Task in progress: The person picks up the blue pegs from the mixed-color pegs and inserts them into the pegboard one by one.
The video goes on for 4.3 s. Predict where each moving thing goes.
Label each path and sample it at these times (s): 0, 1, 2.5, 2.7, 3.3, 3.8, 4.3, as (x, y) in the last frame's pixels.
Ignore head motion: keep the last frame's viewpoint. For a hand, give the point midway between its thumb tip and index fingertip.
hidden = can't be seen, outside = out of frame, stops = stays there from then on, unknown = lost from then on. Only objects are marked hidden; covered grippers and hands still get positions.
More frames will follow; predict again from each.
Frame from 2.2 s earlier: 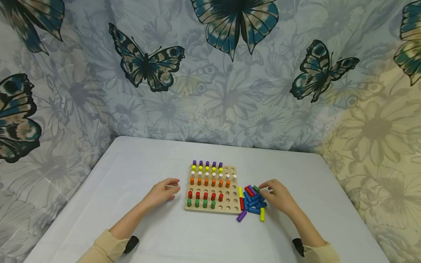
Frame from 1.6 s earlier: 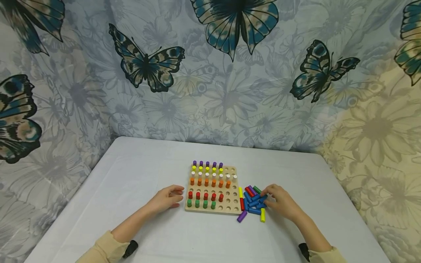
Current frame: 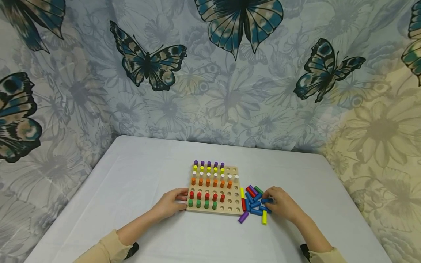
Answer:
blue peg: (267, 200) (250, 189) (204, 184) (200, 185) (194, 186) stops
right hand: (270, 203) (252, 192) (208, 186) (203, 186) (197, 187) stops

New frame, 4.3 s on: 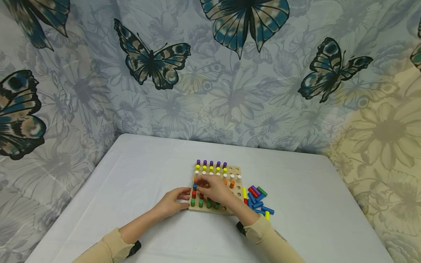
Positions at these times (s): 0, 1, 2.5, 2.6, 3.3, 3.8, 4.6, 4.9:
right hand: (201, 187) (230, 190) (268, 201) (270, 203) (271, 209) (271, 210) (271, 209) (271, 204)

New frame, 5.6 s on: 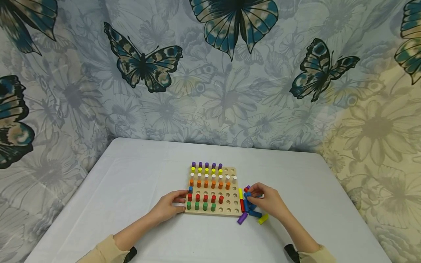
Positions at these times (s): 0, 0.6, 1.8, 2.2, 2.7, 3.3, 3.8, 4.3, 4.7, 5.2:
blue peg: (249, 194) (235, 190) (205, 188) (200, 188) stops
right hand: (254, 196) (239, 190) (210, 188) (205, 189) (204, 189) (203, 190) (205, 190) (216, 189) (226, 190) (240, 194)

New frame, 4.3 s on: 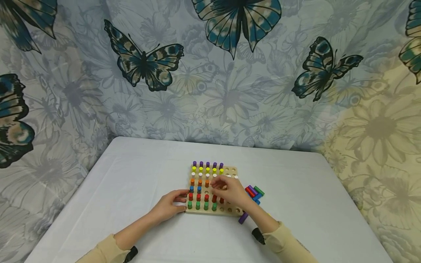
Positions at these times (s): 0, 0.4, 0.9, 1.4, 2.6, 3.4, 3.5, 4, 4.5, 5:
blue peg: (257, 214) (257, 214) (257, 214) (257, 214) (257, 212) (258, 212) (258, 211) (258, 210) (256, 208) (252, 203)
right hand: (217, 188) (227, 190) (241, 194) (253, 200) (260, 215) (261, 214) (261, 214) (261, 213) (261, 211) (257, 205)

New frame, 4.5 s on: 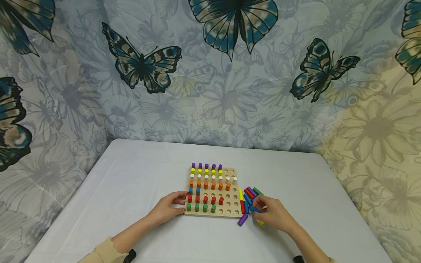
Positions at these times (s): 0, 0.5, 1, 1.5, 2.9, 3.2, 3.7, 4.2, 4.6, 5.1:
blue peg: (255, 210) (251, 205) (247, 201) (240, 197) (213, 189) (209, 190) (208, 190) stops
right hand: (259, 212) (256, 207) (251, 204) (244, 199) (218, 191) (215, 191) stops

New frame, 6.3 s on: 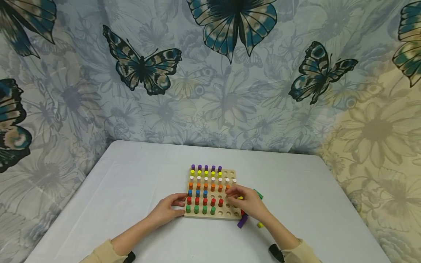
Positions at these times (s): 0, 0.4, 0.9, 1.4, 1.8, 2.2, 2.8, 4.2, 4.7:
right hand: (232, 198) (240, 199) (254, 197) (261, 201) (260, 205) (259, 208) (259, 211) (259, 212) (258, 208)

